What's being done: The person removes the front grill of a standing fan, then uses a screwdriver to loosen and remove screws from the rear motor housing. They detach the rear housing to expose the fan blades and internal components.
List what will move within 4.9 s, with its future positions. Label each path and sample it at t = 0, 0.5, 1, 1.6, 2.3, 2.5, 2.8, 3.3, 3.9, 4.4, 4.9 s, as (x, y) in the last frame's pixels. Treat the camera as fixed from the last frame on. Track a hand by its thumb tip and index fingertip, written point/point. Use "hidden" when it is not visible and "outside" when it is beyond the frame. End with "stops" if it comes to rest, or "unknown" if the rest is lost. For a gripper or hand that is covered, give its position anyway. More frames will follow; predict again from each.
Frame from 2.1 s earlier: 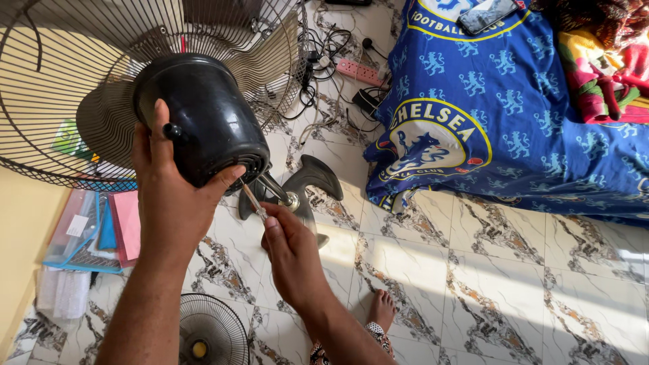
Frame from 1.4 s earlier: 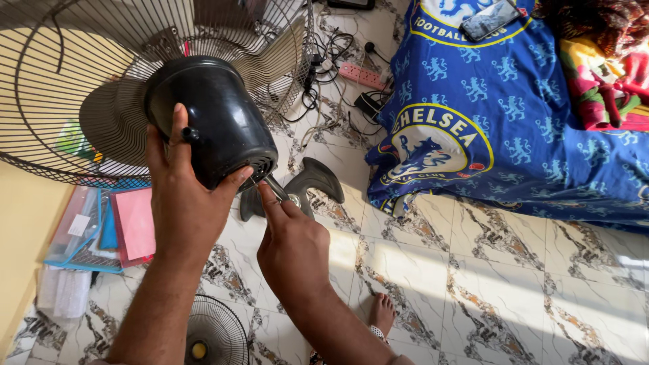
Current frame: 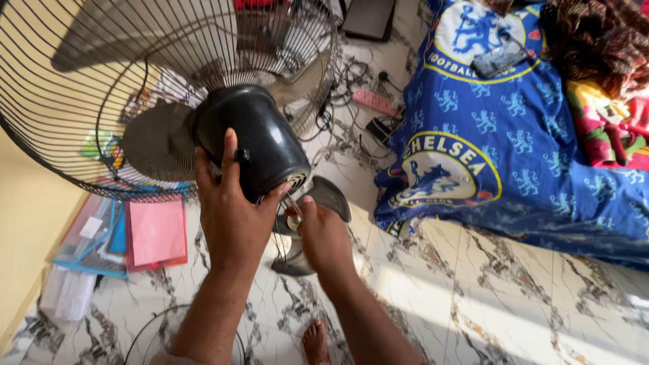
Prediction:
clear-handled screwdriver: (295, 208) (292, 201) (292, 206) (310, 198) (312, 181) (308, 177) (310, 184) (309, 178) (309, 184) (312, 182) (306, 180)
black standing fan: (246, 137) (243, 136) (243, 140) (269, 124) (258, 113) (254, 112) (250, 113) (249, 116) (249, 114) (253, 119) (253, 123)
left hand: (291, 183)/(227, 126) (290, 184)/(225, 129) (290, 183)/(226, 131) (308, 155)/(261, 105) (309, 124)/(299, 123) (309, 120)/(296, 121) (309, 122)/(295, 120) (303, 125)/(294, 125) (302, 124)/(294, 123) (302, 126)/(293, 126) (296, 121)/(292, 123)
right hand: (302, 199)/(290, 215) (296, 203)/(302, 218) (292, 211)/(288, 217) (314, 200)/(308, 192) (316, 191)/(308, 176) (326, 203)/(316, 178) (309, 194)/(309, 190) (313, 187)/(313, 181) (315, 182)/(304, 193) (313, 185)/(313, 186) (312, 190)/(314, 184)

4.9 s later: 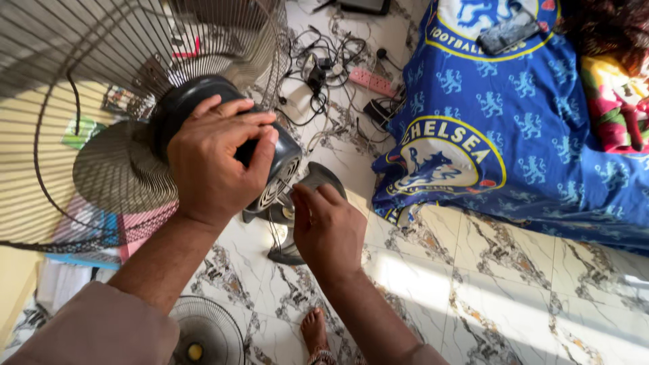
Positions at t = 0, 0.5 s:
clear-handled screwdriver: (289, 189) (340, 228)
right hand: (296, 201)/(298, 193) (334, 256)/(336, 225)

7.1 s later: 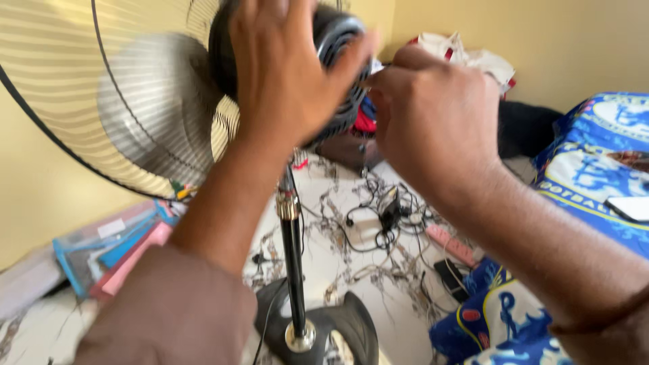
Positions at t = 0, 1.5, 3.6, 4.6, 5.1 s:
clear-handled screwdriver: hidden (388, 76) (395, 66) (373, 56) outside
black standing fan: hidden (281, 33) (270, 48) outside outside
right hand: (378, 91)/(373, 89) (400, 84)/(406, 67) (399, 70)/(414, 66) (391, 61)/(379, 80) outside

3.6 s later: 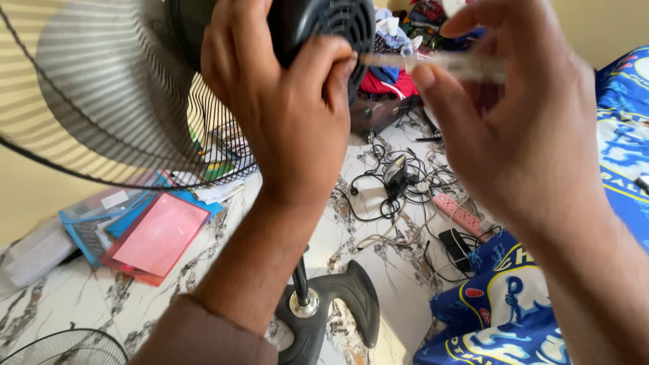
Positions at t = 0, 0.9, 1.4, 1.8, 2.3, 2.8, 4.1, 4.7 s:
clear-handled screwdriver: (436, 64) (405, 44) outside outside (395, 5) outside outside (395, 9)
black standing fan: (264, 30) outside outside outside outside outside outside outside
left hand: (353, 48)/(338, 51) outside unknown
right hand: (442, 72)/(463, 65) (430, 53)/(411, 79) outside outside (415, 3)/(413, 36) outside/(406, 21) outside (413, 8)/(410, 41)

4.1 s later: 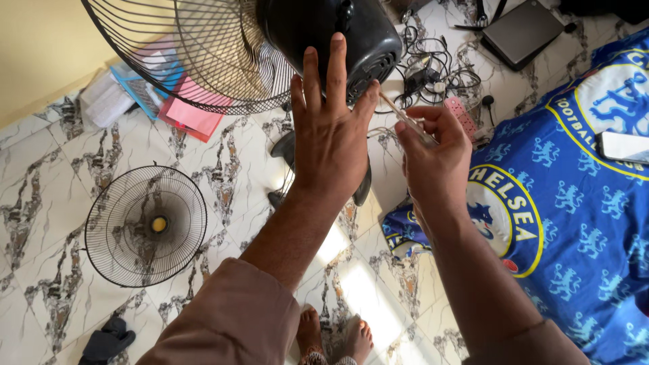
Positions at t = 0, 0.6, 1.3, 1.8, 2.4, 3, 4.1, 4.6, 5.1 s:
clear-handled screwdriver: (408, 120) (386, 106) (386, 110) (388, 106) (387, 105) (394, 112) (385, 132) (384, 122) (386, 113)
black standing fan: (324, 35) (325, 93) (325, 93) (325, 93) (325, 93) (321, 94) (318, 95) stops
left hand: (366, 109)/(374, 79) (352, 108)/(339, 78) (349, 118)/(349, 106) (352, 105)/(356, 94) (350, 104)/(358, 94) (356, 91)/(367, 80) (361, 79)/(366, 77) (365, 78)/(368, 76) (370, 80)/(381, 81)
right hand: (398, 125)/(405, 118) (391, 117)/(391, 120) (389, 118)/(391, 118) (389, 117)/(390, 119) (389, 116)/(390, 116) (400, 114)/(402, 106) (407, 122)/(389, 139) (395, 123)/(395, 128) (397, 125)/(385, 134)

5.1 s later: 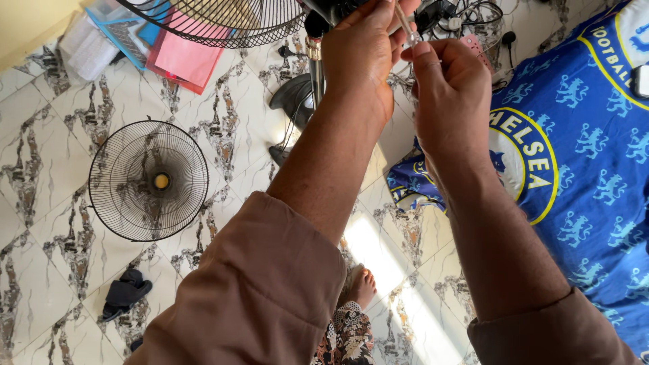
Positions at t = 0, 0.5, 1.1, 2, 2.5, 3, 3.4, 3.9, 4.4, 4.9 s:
clear-handled screwdriver: (408, 30) (407, 20) outside (453, 31) outside outside hidden hidden hidden hidden
black standing fan: (322, 12) (322, 4) (315, 5) (315, 5) outside outside outside outside outside outside
left hand: outside (379, 2)/outside (354, 7)/outside (342, 10)/(368, 5) outside outside outside outside outside outside
right hand: (420, 45)/(405, 59) (417, 31)/(421, 41) outside (457, 33)/(474, 34) unknown

